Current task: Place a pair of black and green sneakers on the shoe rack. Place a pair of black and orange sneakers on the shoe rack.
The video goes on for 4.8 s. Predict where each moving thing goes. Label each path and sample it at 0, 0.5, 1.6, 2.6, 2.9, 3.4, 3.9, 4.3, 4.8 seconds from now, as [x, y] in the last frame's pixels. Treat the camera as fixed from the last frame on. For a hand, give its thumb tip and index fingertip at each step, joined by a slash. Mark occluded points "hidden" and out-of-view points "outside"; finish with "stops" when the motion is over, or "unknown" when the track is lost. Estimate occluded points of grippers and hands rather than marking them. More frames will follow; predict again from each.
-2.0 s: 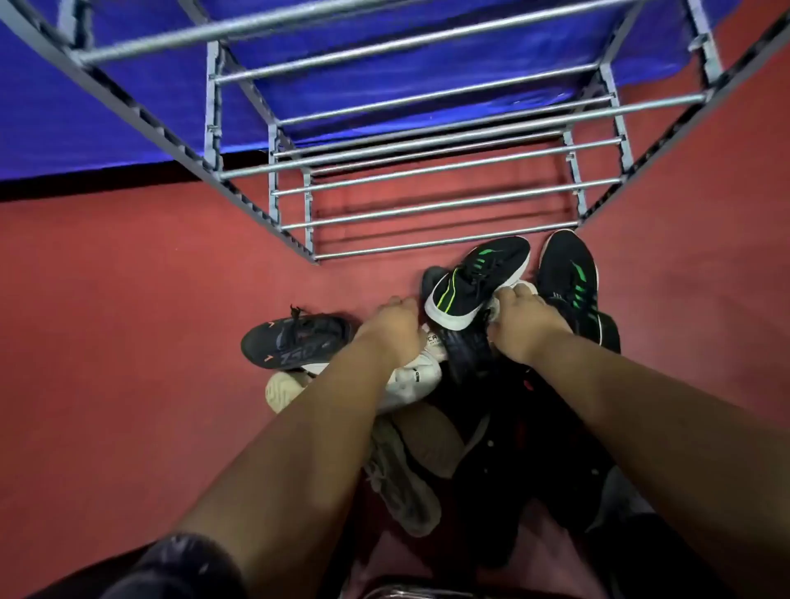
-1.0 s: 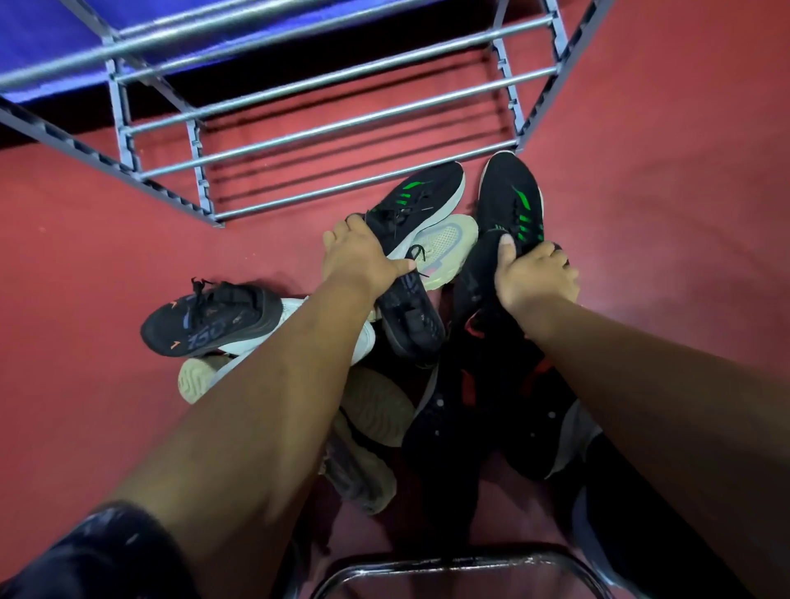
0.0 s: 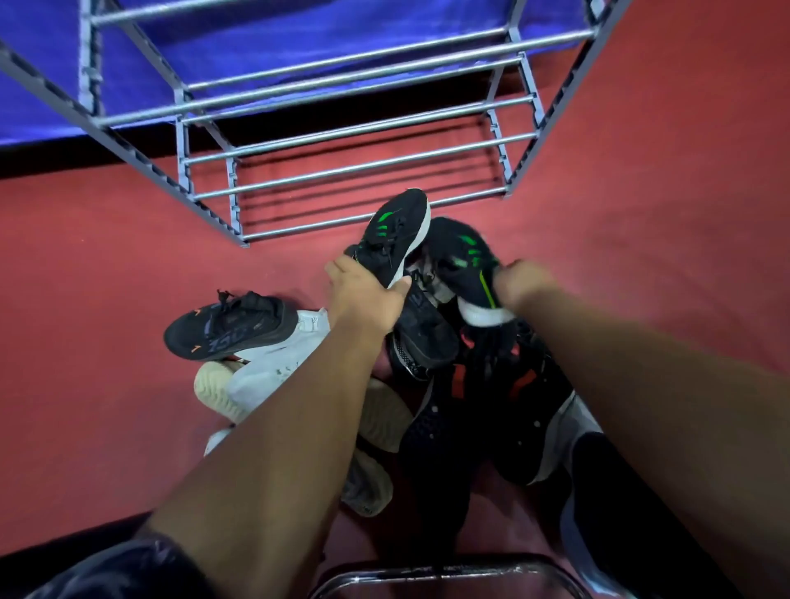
black and green sneaker: [393, 241] [383, 244] [270, 175] [272, 177] [272, 180] [276, 185] stops
black and green sneaker: [467, 269] [458, 251] [328, 166] [322, 171] [320, 174] stops
black and orange sneaker: [422, 327] [422, 327] [422, 327] [422, 327] [422, 327] [397, 302] [397, 310] [402, 308] [387, 288]
left hand: [409, 277]/[354, 267] [392, 287]/[352, 266] [291, 211]/[252, 214] [302, 220]/[247, 205] [297, 241]/[253, 213] [318, 308]/[318, 303] [380, 338]/[371, 323] [404, 303]/[378, 295] [250, 298]/[208, 316]
right hand: [506, 267]/[506, 279] [455, 279]/[490, 272] [333, 188]/[362, 192] [315, 233]/[356, 181] [334, 235]/[352, 201] [411, 276]/[425, 258] [447, 367]/[437, 331] [465, 324]/[464, 331] [372, 333]/[418, 296]

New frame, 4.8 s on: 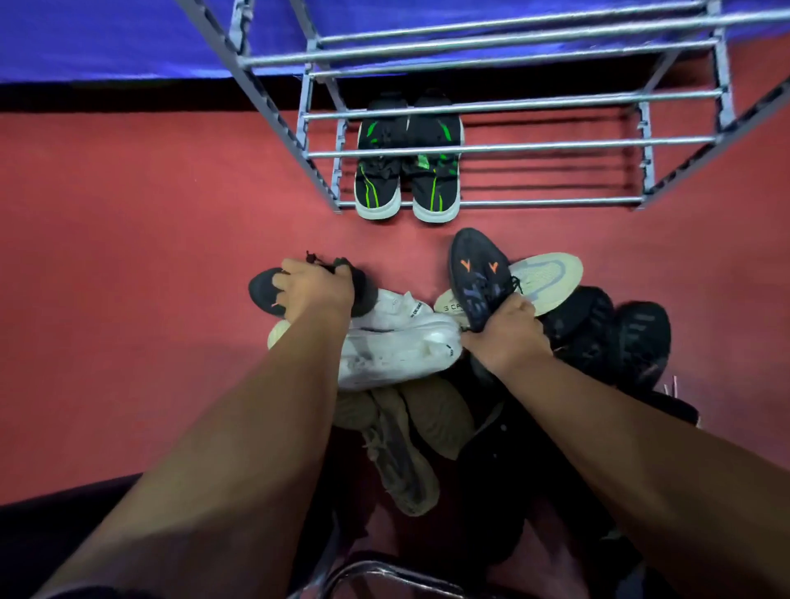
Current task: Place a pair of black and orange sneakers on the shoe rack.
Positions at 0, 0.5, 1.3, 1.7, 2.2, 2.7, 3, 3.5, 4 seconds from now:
black and orange sneaker: [311, 288] [309, 289] [331, 258] [442, 210] [534, 158] [523, 126] [524, 126] [522, 133] [518, 144]
black and orange sneaker: [484, 287] [482, 279] [523, 226] [644, 221] [594, 159] [589, 121] [593, 122] [594, 128] [592, 143]
left hand: [341, 267]/[298, 277] [369, 269]/[333, 276] [308, 352]/[320, 316] [399, 274]/[399, 244] [507, 218]/[495, 177] [534, 172]/[500, 152] [530, 181]/[487, 153] [536, 192]/[484, 147] [512, 238]/[491, 211]
right hand: [457, 331]/[514, 303] [462, 323]/[512, 299] [536, 328]/[570, 232] [698, 279]/[671, 187] [600, 212]/[624, 185] [572, 154]/[597, 157] [573, 179]/[625, 139] [568, 172]/[611, 148] [588, 230]/[616, 218]

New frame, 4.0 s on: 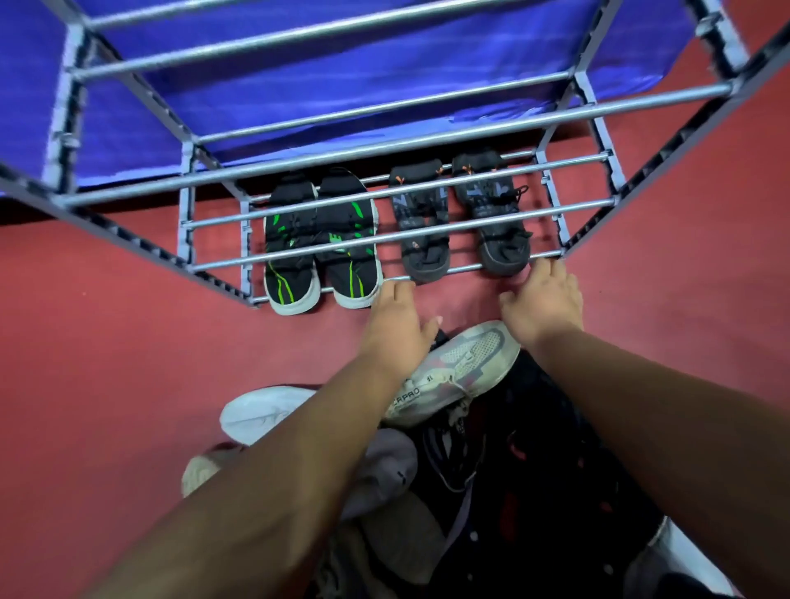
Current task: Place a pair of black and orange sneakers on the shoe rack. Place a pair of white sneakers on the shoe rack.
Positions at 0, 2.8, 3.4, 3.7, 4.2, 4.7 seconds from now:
white sneaker: [272, 413] [232, 460] [247, 501] [136, 447] [206, 243] [234, 153]
white sneaker: [377, 473] [328, 436] [415, 416] [425, 360] [346, 217] [315, 149]
left hand: [436, 317]/[410, 289] [291, 484]/[262, 492] outside/[235, 551] outside/[39, 513] [186, 364]/[196, 319] [253, 222]/[218, 207]
right hand: [510, 295]/[534, 277] [355, 496]/[382, 427] [472, 568]/[494, 485] [547, 540]/[549, 444] [344, 296]/[385, 242] [306, 205]/[335, 197]

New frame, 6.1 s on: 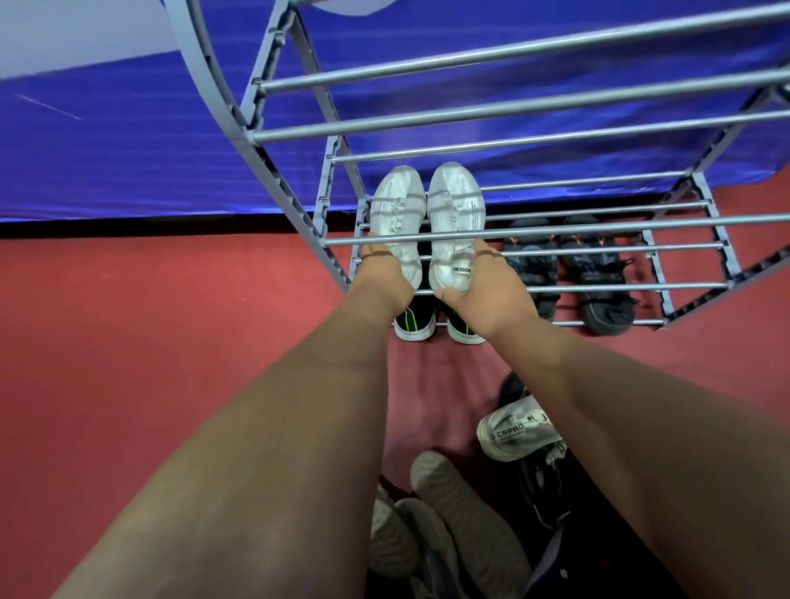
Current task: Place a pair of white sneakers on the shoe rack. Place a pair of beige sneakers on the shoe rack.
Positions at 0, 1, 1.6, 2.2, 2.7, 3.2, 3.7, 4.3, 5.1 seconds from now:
white sneaker: [397, 225] [402, 294] stops
white sneaker: [456, 225] [460, 282] stops
beige sneaker: [430, 547] [430, 547] [446, 582] [447, 544] [459, 413] [450, 414] [446, 406] [456, 409] [559, 264]
beige sneaker: [521, 429] [521, 429] [521, 429] [521, 429] [563, 423] [552, 416] [553, 412] [578, 415] [678, 281]
left hand: [399, 292]/[388, 278] [465, 437]/[450, 442] [433, 539]/[419, 504] [444, 507]/[440, 494] [487, 507]/[439, 467] [472, 484]/[430, 451] [459, 467]/[419, 439] [465, 481]/[442, 461] [585, 330]/[535, 312]
right hand: [435, 292]/[466, 251] [576, 422]/[598, 417] [542, 541]/[550, 513] [462, 577]/[465, 549] [494, 435]/[489, 437] [513, 418]/[560, 400] [502, 424]/[559, 399] [550, 450]/[614, 422] [700, 329]/[714, 316]

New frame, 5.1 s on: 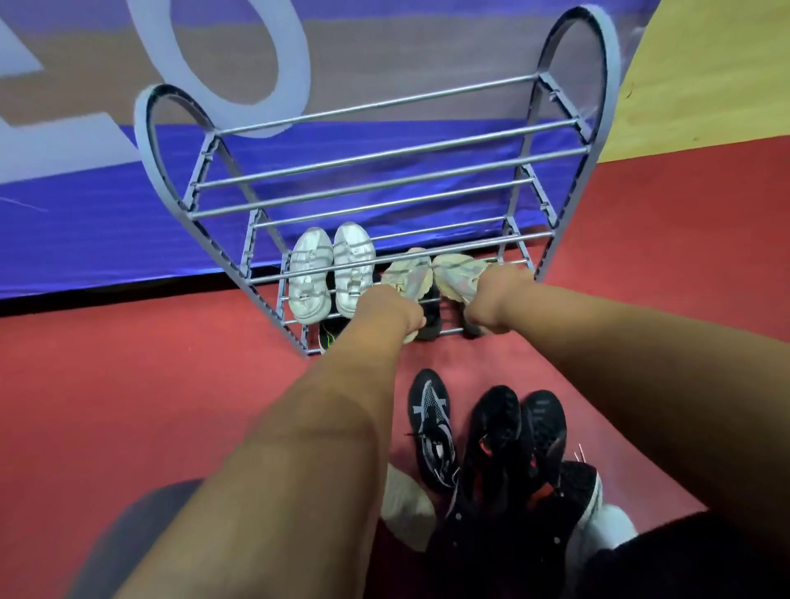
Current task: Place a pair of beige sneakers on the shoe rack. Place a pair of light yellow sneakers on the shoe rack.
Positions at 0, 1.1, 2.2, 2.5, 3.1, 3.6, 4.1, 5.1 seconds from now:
beige sneaker: [406, 279] [396, 253] [396, 283] stops
beige sneaker: [463, 279] [448, 244] [448, 274] stops
light yellow sneaker: [271, 501] [271, 501] [271, 501] [271, 501] [284, 525] [304, 490] [308, 442] [331, 432]
light yellow sneaker: [407, 506] [407, 506] [407, 506] [407, 506] [376, 488] [384, 506] [370, 415] [393, 414]
left hand: [418, 316]/[393, 311] [422, 296]/[388, 279] [389, 358]/[384, 351] [343, 424]/[333, 427] [289, 502]/[273, 499] [273, 477]/[260, 477] [328, 479]/[340, 471] [327, 476]/[294, 459]
right hand: [474, 304]/[484, 297] [442, 277]/[456, 279] [454, 330]/[471, 300] [426, 385]/[442, 369] [370, 483]/[372, 443] [350, 473]/[339, 447] [351, 394]/[375, 367] [372, 475]/[411, 419]

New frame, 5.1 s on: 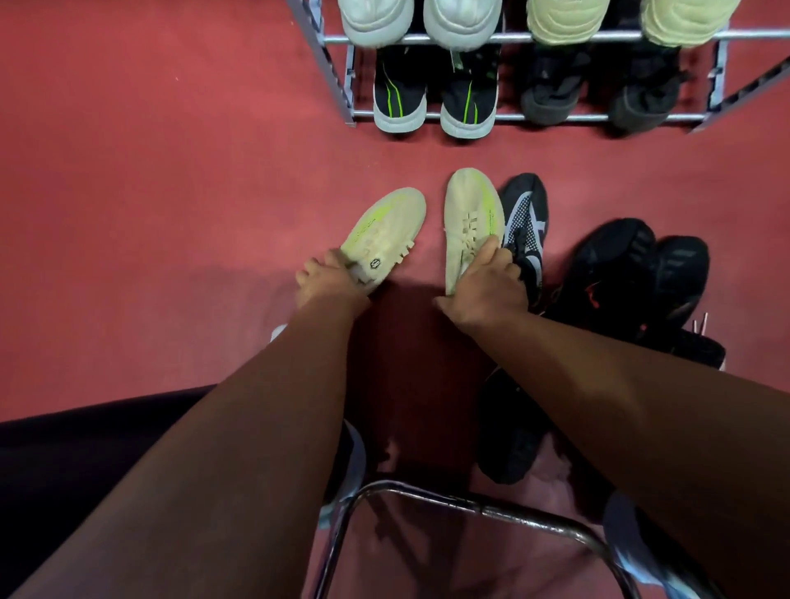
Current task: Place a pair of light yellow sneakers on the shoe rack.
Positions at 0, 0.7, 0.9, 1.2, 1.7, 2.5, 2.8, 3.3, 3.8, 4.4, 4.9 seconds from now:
light yellow sneaker: [381, 238] [387, 253] [402, 280] [411, 273] hidden outside outside outside outside outside outside
light yellow sneaker: [473, 231] [474, 230] [495, 229] [547, 184] hidden outside outside outside outside outside outside
left hand: [372, 289]/[330, 260] [403, 299]/[385, 294] [409, 326]/[386, 318] [407, 319]/[374, 303] [397, 301]/[248, 170] outside outside outside outside outside outside/[746, 322]
right hand: [431, 301]/[496, 242] [459, 285]/[519, 243] [480, 272]/[548, 219] [549, 243]/[596, 194] unknown

